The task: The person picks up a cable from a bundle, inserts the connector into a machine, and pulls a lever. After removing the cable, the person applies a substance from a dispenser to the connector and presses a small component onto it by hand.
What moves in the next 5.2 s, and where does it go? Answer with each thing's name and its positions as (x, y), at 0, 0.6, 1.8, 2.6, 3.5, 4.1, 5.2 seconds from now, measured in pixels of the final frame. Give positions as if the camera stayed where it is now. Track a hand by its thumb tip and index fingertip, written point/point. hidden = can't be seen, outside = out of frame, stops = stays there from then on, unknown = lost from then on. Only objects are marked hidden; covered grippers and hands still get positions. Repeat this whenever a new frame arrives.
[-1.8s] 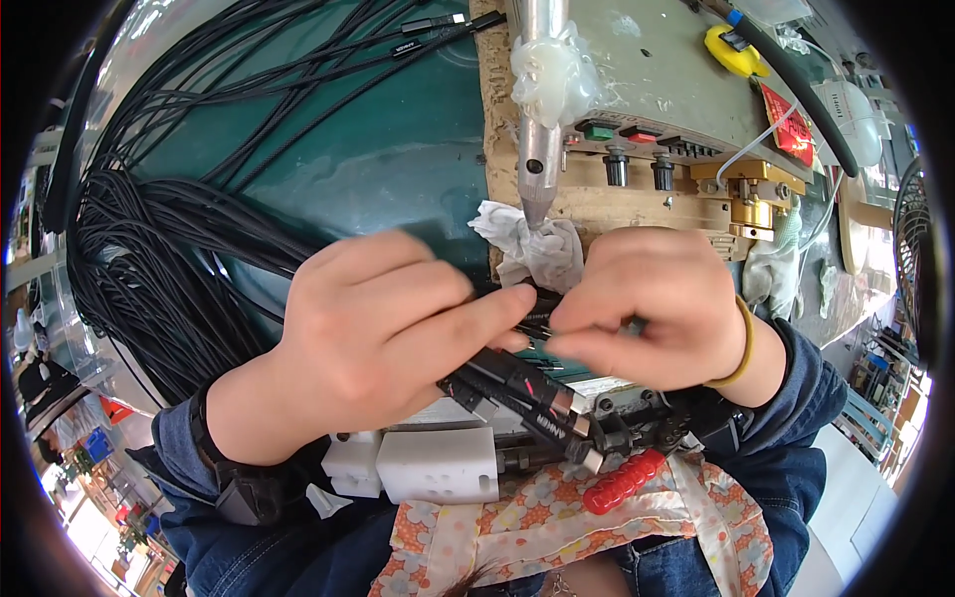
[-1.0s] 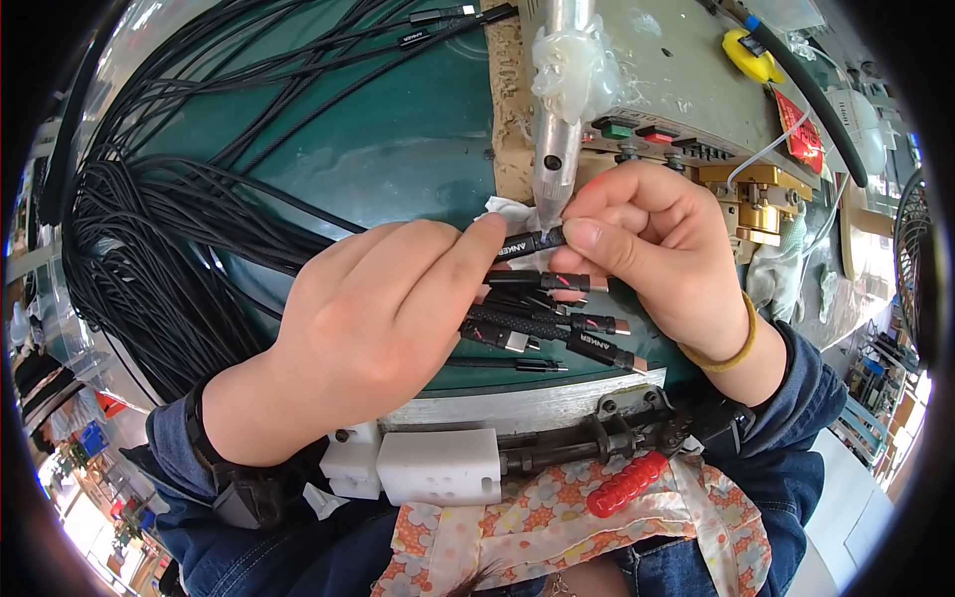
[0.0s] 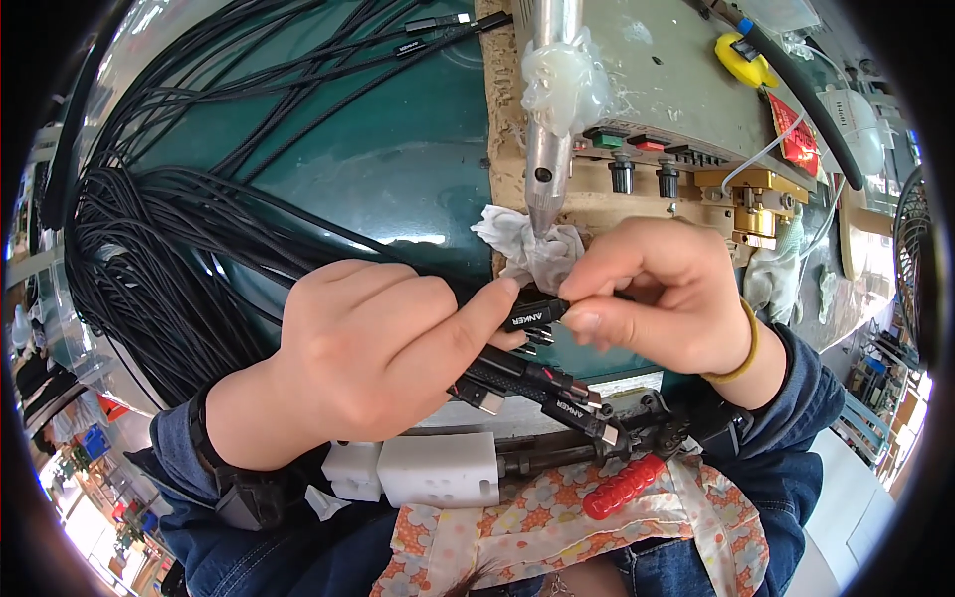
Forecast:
bunch of black cables: (510, 366) (507, 321) (514, 339) (509, 333) (494, 299) (499, 311) (504, 298)
left hand: (456, 337)/(486, 283) (448, 314)/(488, 255) (457, 328)/(493, 275) (468, 329)/(511, 276) (450, 283)/(477, 229) (458, 291)/(485, 240) (465, 286)/(471, 252)
right hand: (581, 321)/(574, 303) (570, 274)/(564, 254) (584, 284)/(574, 271) (592, 370)/(597, 349) (569, 245)/(562, 222) (578, 272)/(579, 244) (567, 244)/(559, 225)

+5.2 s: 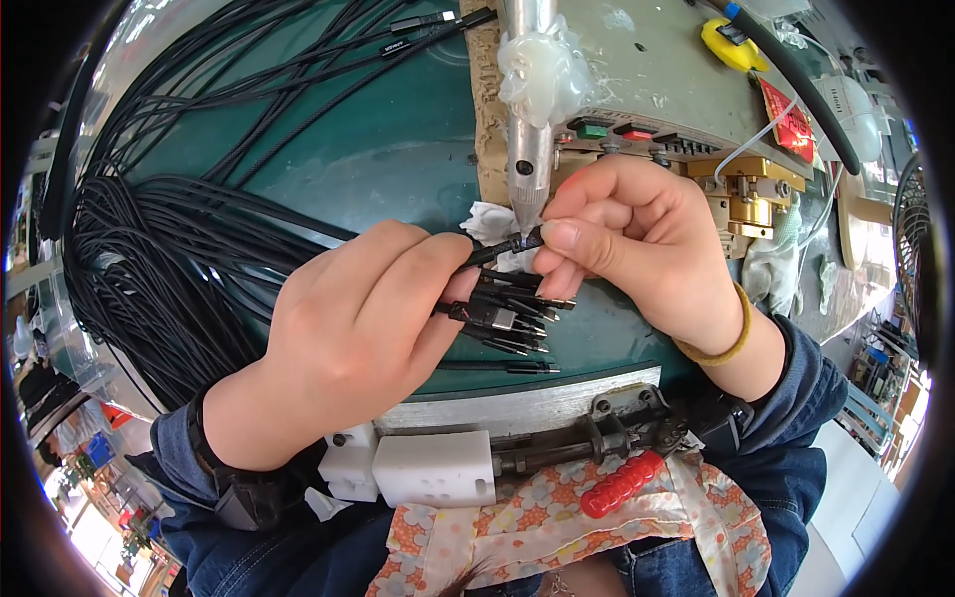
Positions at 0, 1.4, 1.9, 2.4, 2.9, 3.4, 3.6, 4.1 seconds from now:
bunch of black cables: (492, 296) (491, 297) (497, 302) (492, 289) (496, 294) (513, 324) (516, 321) (443, 317)
left hand: (454, 285)/(458, 250) (471, 352)/(497, 317) (471, 318)/(478, 277) (461, 273)/(478, 234) (467, 280)/(475, 241) (480, 316)/(498, 277) (472, 332)/(505, 272) (392, 325)/(403, 292)
right hand: (555, 239)/(547, 220) (564, 363)/(558, 330) (554, 307)/(551, 291) (565, 250)/(560, 249) (570, 255)/(578, 243) (561, 300)/(567, 287) (600, 368)/(607, 333) (600, 457)/(625, 443)

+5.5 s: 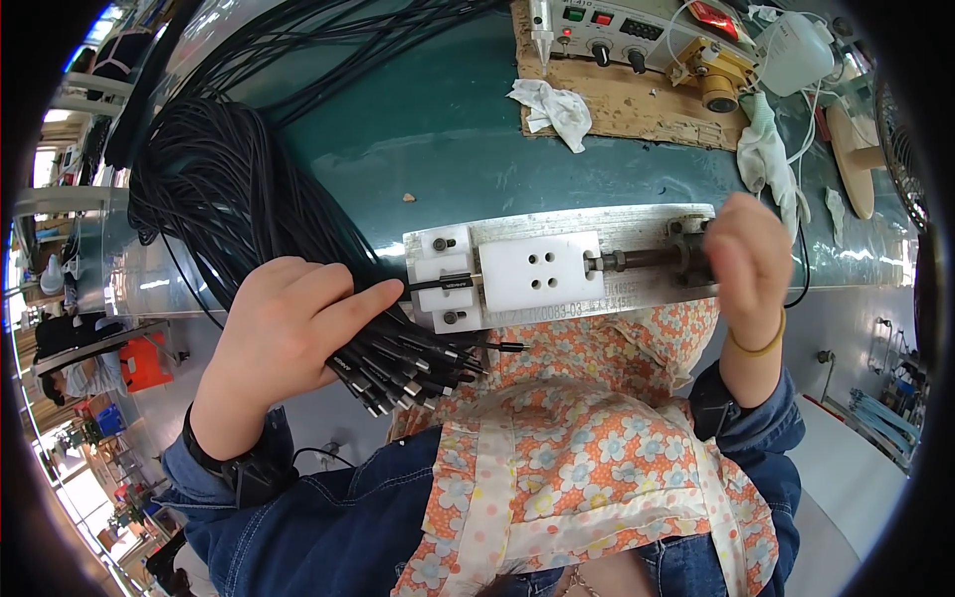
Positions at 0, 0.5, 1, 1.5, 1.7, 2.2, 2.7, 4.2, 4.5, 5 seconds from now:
bunch of black cables: (380, 351) (420, 352) (425, 345) (426, 342) (419, 349) (422, 351) (381, 365) (390, 357) (425, 352) (382, 366)
red-handled toggle clamp lever: (734, 261) (786, 252) (827, 245) (791, 255) (773, 260) (829, 250) (781, 253) (757, 262) (827, 254) (804, 255)
left hand: (355, 338)/(388, 286) (399, 327)/(446, 296) (395, 315)/(463, 271) (405, 312)/(438, 278) (401, 314)/(435, 280) (390, 323)/(441, 278) (378, 332)/(405, 294) (381, 333)/(415, 294) (402, 315)/(443, 270) (388, 328)/(419, 290)
right hand: (730, 235)/(720, 251) (821, 236)/(765, 247) (860, 227)/(821, 239) unknown

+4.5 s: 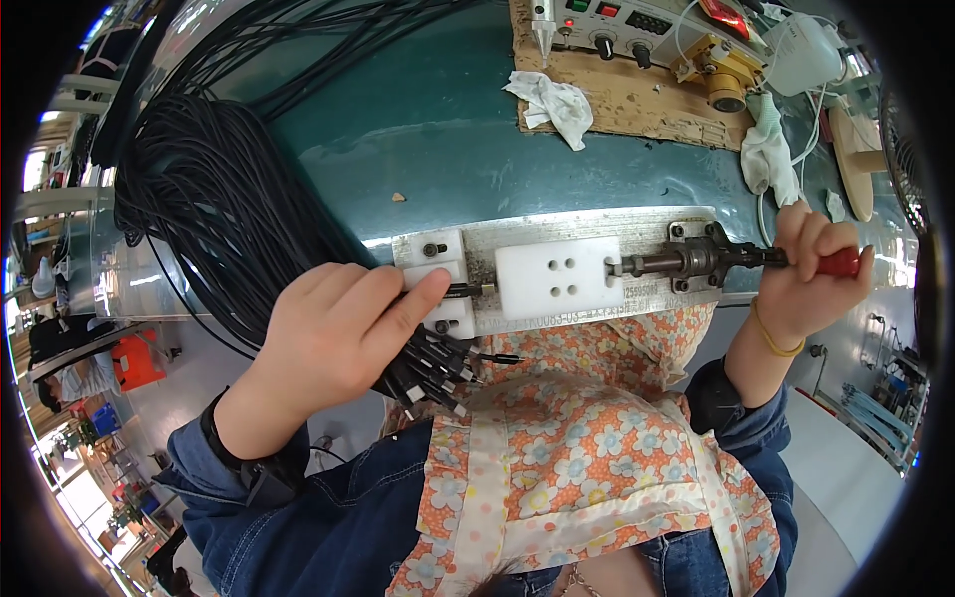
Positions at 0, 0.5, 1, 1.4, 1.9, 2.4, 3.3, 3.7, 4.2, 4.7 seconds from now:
bunch of black cables: (418, 358) (367, 380) (399, 357) (391, 367) (381, 369) (400, 375) (411, 356) (391, 360) (384, 344) (415, 359)
red-handled toggle clamp lever: (830, 263) (808, 265) (836, 262) (765, 276) (818, 267) (832, 267) (837, 262) (715, 270) (789, 267) (811, 275)
left hand: (393, 320)/(435, 273) (380, 334)/(411, 297) (387, 336)/(426, 284) (373, 344)/(413, 288) (384, 338)/(403, 293) (419, 341)/(432, 284) (386, 327)/(437, 279) (374, 327)/(411, 282) (379, 326)/(387, 285) (394, 328)/(429, 289)
right hand: (861, 252)/(817, 260) (829, 260)/(769, 253) (867, 253)/(825, 257) (754, 262)/(739, 275) (859, 260)/(801, 258) (860, 266)/(807, 259) (870, 260)/(823, 257) (708, 247)/(714, 272) (830, 264)/(768, 254) (819, 266)/(770, 256)

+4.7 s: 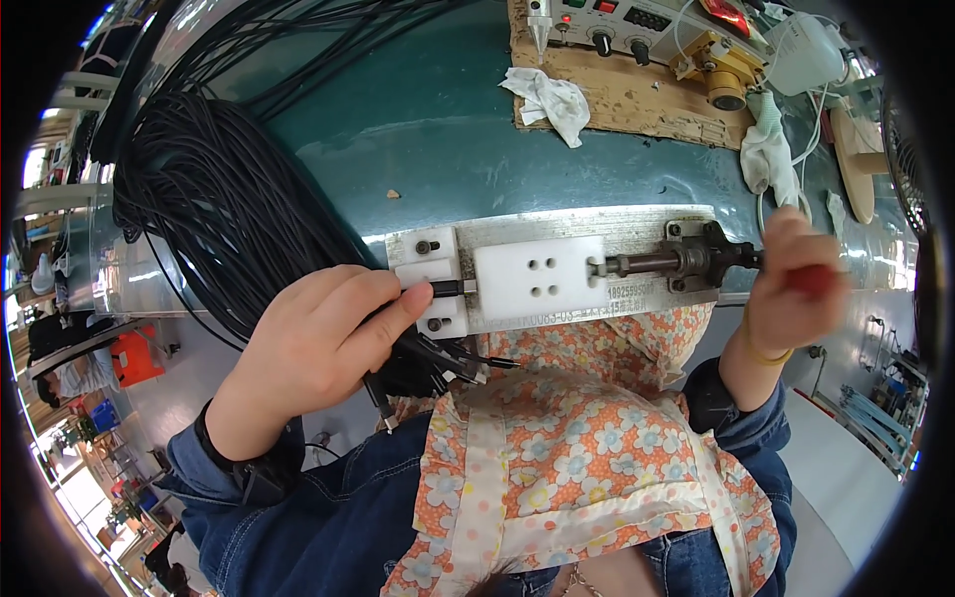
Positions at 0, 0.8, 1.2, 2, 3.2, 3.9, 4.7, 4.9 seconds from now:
bunch of black cables: (410, 358) (395, 356) (386, 348) (406, 355) (318, 317) stops
red-handled toggle clamp lever: (810, 279) (714, 273) (788, 278) (733, 275) (647, 303) (659, 308) stops
small bunch of black cables: hidden hidden hidden hidden outside outside outside (443, 52)
left hand: (385, 330)/(419, 291) (354, 339)/(388, 295) (387, 340)/(391, 296) (366, 329)/(409, 283) (320, 144)/(336, 72) (374, 8)/outside outside (416, 53)/(429, 11)
right hand: (818, 270)/(769, 258) (710, 258)/(711, 267) (821, 281)/(758, 259) (738, 274)/(722, 261) (617, 328)/(638, 305) (568, 139)/(581, 144) (573, 112)/(589, 125) (581, 102)/(594, 105)

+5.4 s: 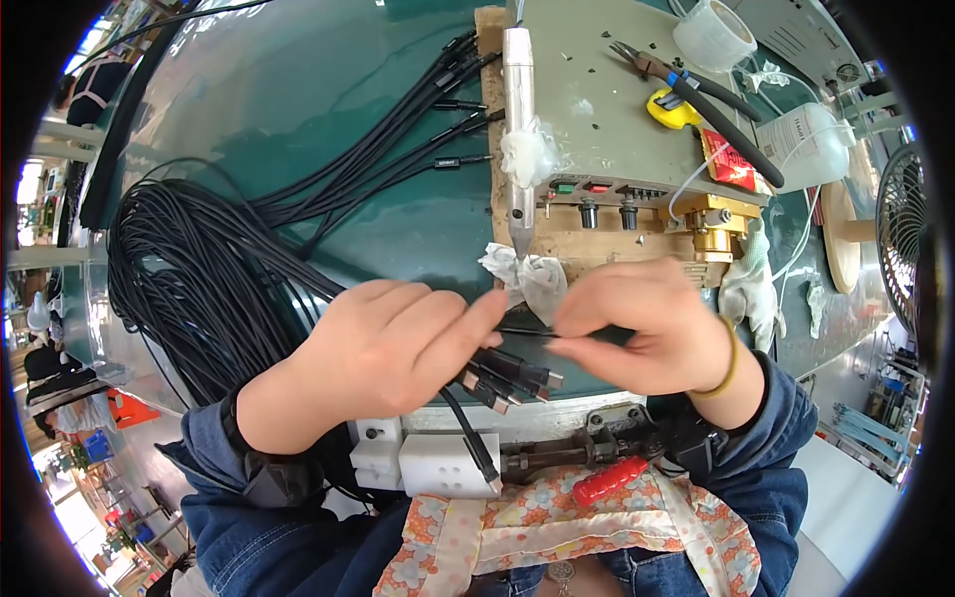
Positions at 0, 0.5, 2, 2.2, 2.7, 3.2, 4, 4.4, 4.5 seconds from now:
small bunch of black cables: (489, 366) (491, 317) (490, 345) (482, 346) (481, 331) (479, 344) (477, 325) stops
left hand: (471, 334)/(486, 298) (467, 305)/(474, 270) (481, 327)/(490, 295) (479, 330)/(482, 297) (462, 308)/(467, 278) (475, 324)/(482, 288) (468, 308)/(475, 281) stops
right hand: (569, 350)/(579, 333) (545, 269)/(543, 259) (556, 359)/(552, 343) (547, 293)/(543, 286) (547, 277)/(542, 266) (549, 297)/(548, 288) (546, 291)/(540, 279) (549, 274)/(544, 267) (549, 279)/(544, 270)

